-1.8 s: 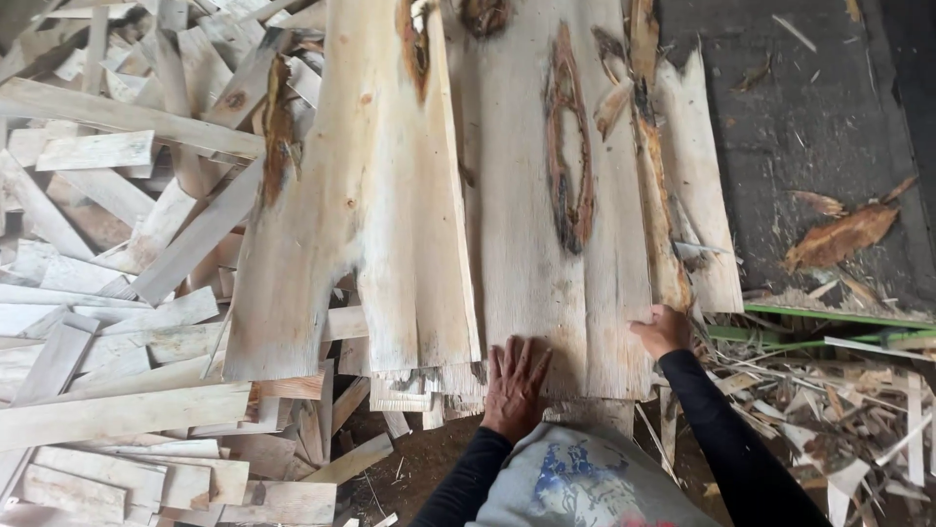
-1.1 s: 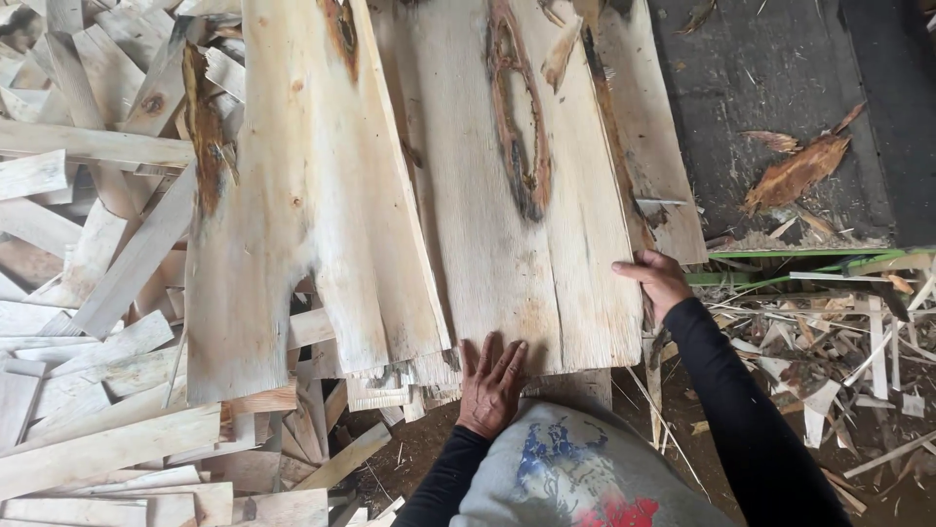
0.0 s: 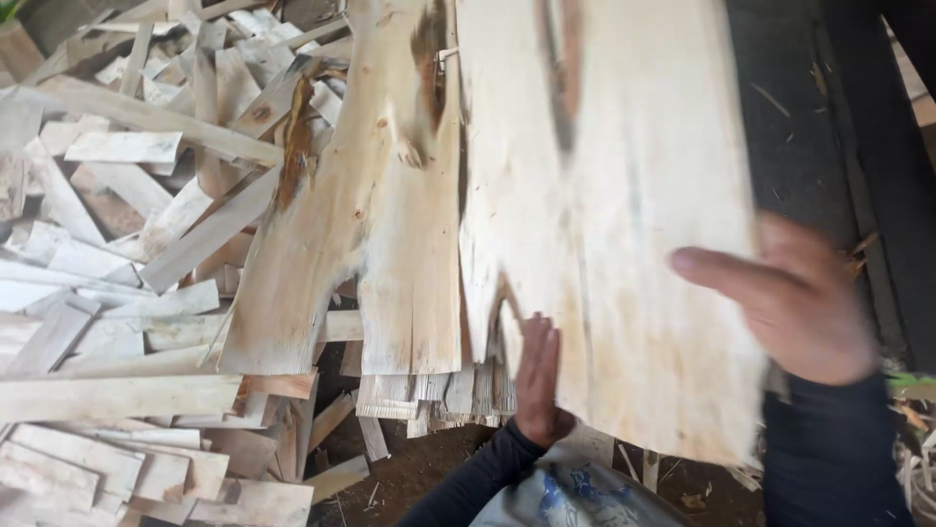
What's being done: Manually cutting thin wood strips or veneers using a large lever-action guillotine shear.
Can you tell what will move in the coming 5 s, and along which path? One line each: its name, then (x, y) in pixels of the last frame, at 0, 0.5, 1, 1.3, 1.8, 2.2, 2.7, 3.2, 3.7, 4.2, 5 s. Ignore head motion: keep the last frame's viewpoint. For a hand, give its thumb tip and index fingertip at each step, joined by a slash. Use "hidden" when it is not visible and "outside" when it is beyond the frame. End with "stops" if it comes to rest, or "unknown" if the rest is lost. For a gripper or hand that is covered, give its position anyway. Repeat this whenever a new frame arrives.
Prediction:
wide veneer sheet with a dark oval knot: (600, 205) (658, 203) (569, 182) (575, 186) (563, 188) (569, 183) (531, 184) (579, 184) (593, 209) (623, 210) (691, 232)
long narrow pale veneer strip: hidden hidden hidden hidden hidden hidden hidden hidden hidden (534, 175) (543, 196)
left hand: (553, 379)/(548, 329) (653, 377)/(639, 344) (552, 416)/(547, 395) (567, 391)/(556, 341) (582, 412)/(570, 348) (519, 359)/(531, 321) (445, 342)/(434, 318) (529, 395)/(530, 339) (470, 267)/(457, 244) (490, 240)/(483, 221) (532, 249)/(513, 224)
right hand: (690, 264)/(688, 254) (620, 192)/(635, 198) (580, 340)/(589, 312) (660, 362)/(695, 337) (669, 330)/(667, 317) (680, 291)/(671, 276) (564, 287)/(566, 252) (699, 348)/(686, 326) (668, 381)/(664, 376) (715, 370)/(751, 371) (824, 419)/(834, 409)

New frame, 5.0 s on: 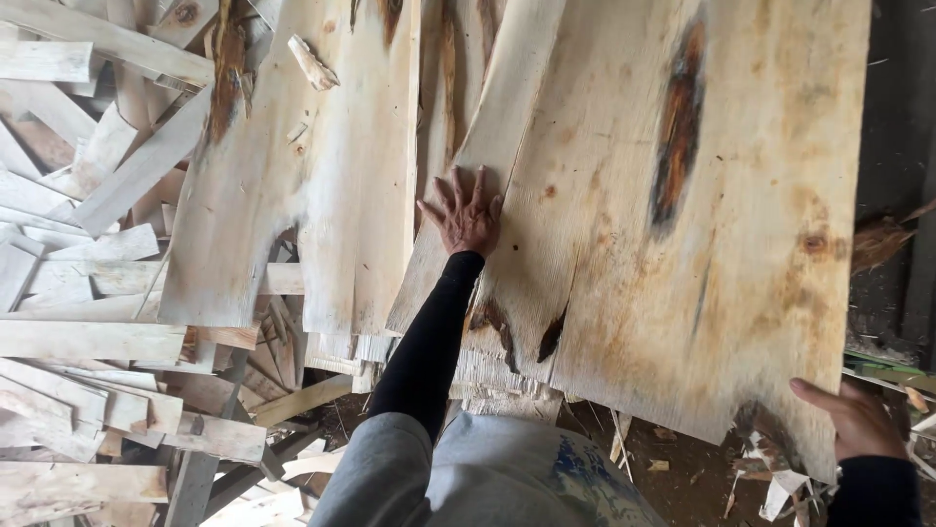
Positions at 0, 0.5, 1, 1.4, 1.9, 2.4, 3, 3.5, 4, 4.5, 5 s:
wide veneer sheet with a dark oval knot: (680, 183) (779, 175) (847, 189) (851, 180) (851, 180) (774, 182) (844, 198) (913, 213) (903, 205) outside outside
long narrow pale veneer strip: (483, 146) (507, 122) (510, 118) (530, 85) (519, 105) stops
left hand: (501, 197)/(481, 167) (494, 197)/(475, 164) (496, 200)/(479, 172) (507, 188)/(490, 159) (554, 281)/(554, 265) (605, 345)/(599, 350) (641, 405)/(664, 408) (741, 448)/(732, 414) (759, 433)/(749, 416) (758, 443)/(760, 433) (745, 440)/(775, 416)
right hand: (811, 396)/(830, 383) (833, 376)/(877, 384) (935, 431)/outside (833, 472)/(897, 493) (838, 476)/(850, 473) (851, 423)/(872, 413) (888, 450)/(902, 415) (928, 417)/(906, 407) (912, 421)/(899, 414) outside outside

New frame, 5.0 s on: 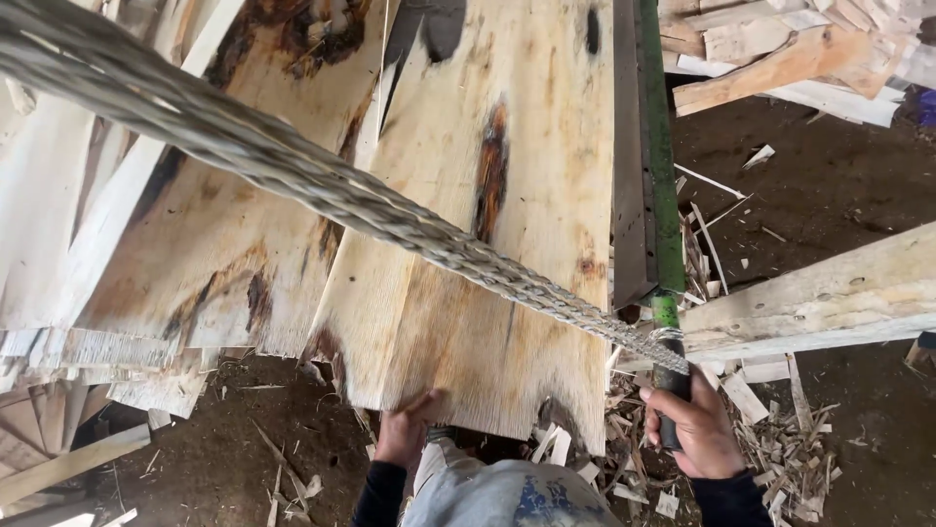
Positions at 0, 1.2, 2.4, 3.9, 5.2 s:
wide veneer sheet with a dark oval knot: (486, 205) (516, 192) (518, 173) (521, 150) (505, 171)
green shear blade lever with black handle: (655, 176) (684, 173) (661, 167) (652, 189) (648, 155)
left hand: (419, 417)/(437, 392) (418, 378)/(410, 364) (434, 382)/(439, 368) (449, 304)/(439, 291) (463, 387)/(469, 370)
right hand: (645, 392)/(659, 376) (617, 398)/(632, 355) (613, 394)/(625, 370) (590, 400)/(619, 374) (640, 389)/(645, 365)

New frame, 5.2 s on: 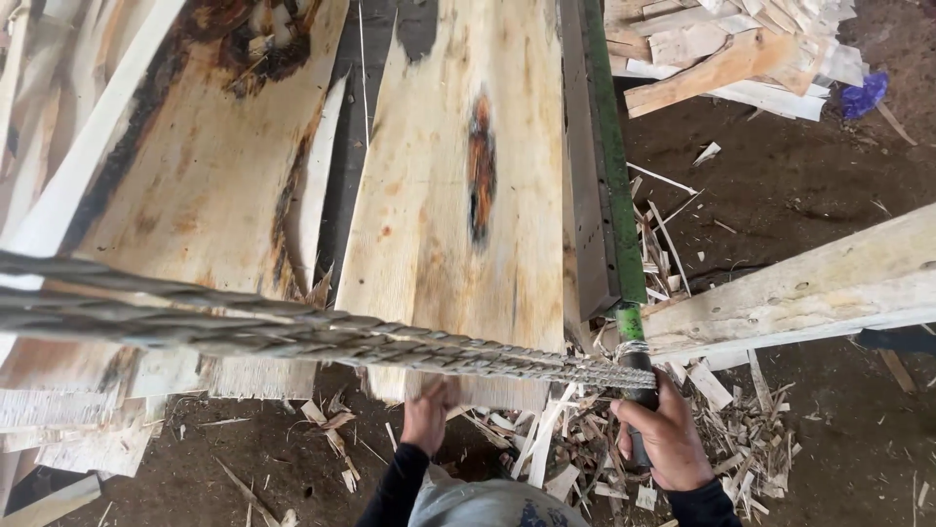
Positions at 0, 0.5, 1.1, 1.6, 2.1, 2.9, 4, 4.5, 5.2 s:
wide veneer sheet with a dark oval knot: (471, 183) (468, 226) (482, 192) (473, 190) (473, 198) (484, 171) (492, 153) (487, 157) (495, 167)
green shear blade lever with black handle: (611, 168) (611, 184) (615, 190) (650, 169) (627, 170) (597, 179) (570, 184) (609, 183) (617, 184)
left hand: (442, 403)/(448, 385) (437, 463)/(443, 435) (452, 411)/(464, 391) (417, 420)/(425, 403) (422, 423)/(431, 402) (449, 365)/(451, 354) (440, 337)/(453, 334) (401, 334)/(415, 341) (432, 317)/(446, 301)
right hand: (616, 404)/(620, 378) (611, 406)/(618, 380) (607, 411)/(610, 387) (589, 419)/(614, 428) (567, 432)/(580, 437) (557, 433)/(572, 439) (550, 411)/(572, 386) (595, 403)/(606, 375) (605, 400)/(613, 362)

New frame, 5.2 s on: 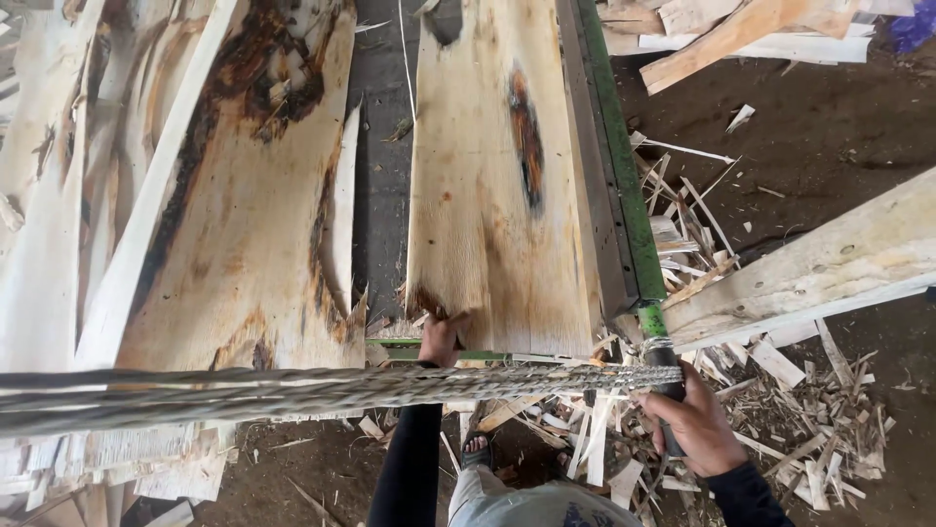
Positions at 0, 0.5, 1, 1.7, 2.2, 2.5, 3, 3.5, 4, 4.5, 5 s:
wide veneer sheet with a dark oval knot: (500, 168) (499, 228) (514, 214) (490, 217) (481, 228) (476, 229) (485, 207) (491, 203) (488, 205) (482, 198) (496, 188)
green shear blade lever with black handle: (622, 168) (635, 167) (631, 172) (625, 155) (617, 160) (617, 162) (616, 164) (612, 166) (610, 162) (599, 163) (596, 172)
left hand: (461, 327)/(473, 309) (465, 439)/(463, 420) (476, 430)/(480, 415) (459, 403)/(453, 389) (463, 430)/(468, 421) (455, 432)/(460, 422) (448, 414)/(455, 407) (463, 409)/(463, 403) (462, 416)/(465, 410) (462, 400)/(460, 395) (473, 393)/(480, 390)
right hand: (642, 394)/(646, 353) (649, 403)/(652, 368) (649, 407)/(650, 384) (606, 420)/(609, 371) (609, 425)/(615, 421) (612, 427)/(625, 433) (615, 433)/(625, 427) (613, 439)/(612, 417) (610, 427)/(611, 409) (612, 432)/(613, 409) (593, 413)/(609, 386)

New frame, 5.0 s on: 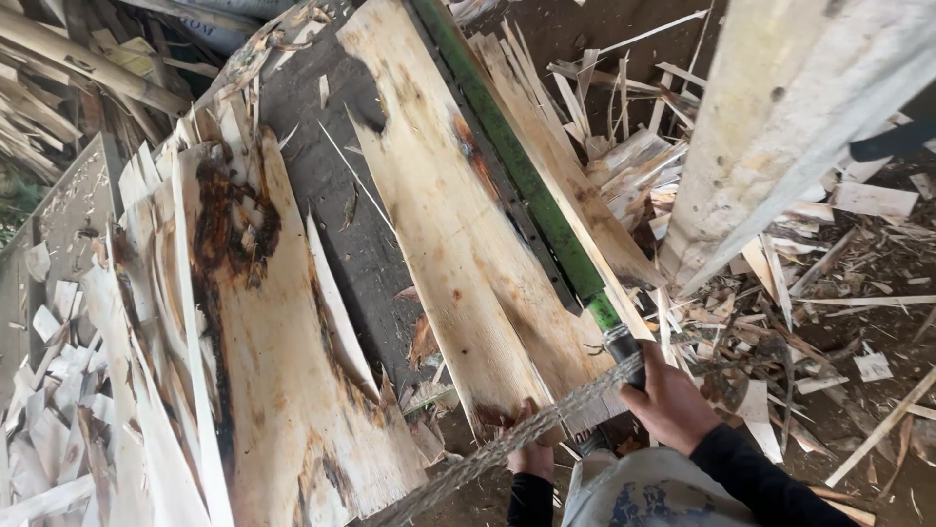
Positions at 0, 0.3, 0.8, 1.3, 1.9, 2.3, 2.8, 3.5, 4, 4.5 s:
wide veneer sheet with a dark oval knot: (450, 212) (446, 208) (449, 203) (447, 181) (441, 179) (455, 200) (447, 197) (500, 242) (483, 230) (477, 233)
green shear blade lever with black handle: (515, 161) (510, 159) (510, 161) (517, 163) (529, 173) (543, 166) (519, 153) (526, 168) (515, 159) (521, 159)
left hand: (522, 408)/(530, 401) (520, 404)/(521, 399) (518, 393)/(522, 384) (504, 343)/(507, 337) (494, 353)/(498, 355) (430, 370)/(460, 341) (470, 327)/(463, 307) (532, 418)/(539, 407) (500, 399)/(495, 383) (517, 402)/(506, 382)
right hand: (627, 393)/(631, 359) (630, 401)/(639, 390) (629, 391)/(632, 355) (630, 385)/(650, 350) (634, 373)/(657, 334) (648, 386)/(660, 344) (650, 374)/(661, 333) (648, 388)/(646, 346) (644, 395)/(649, 396) (640, 407)/(647, 400)

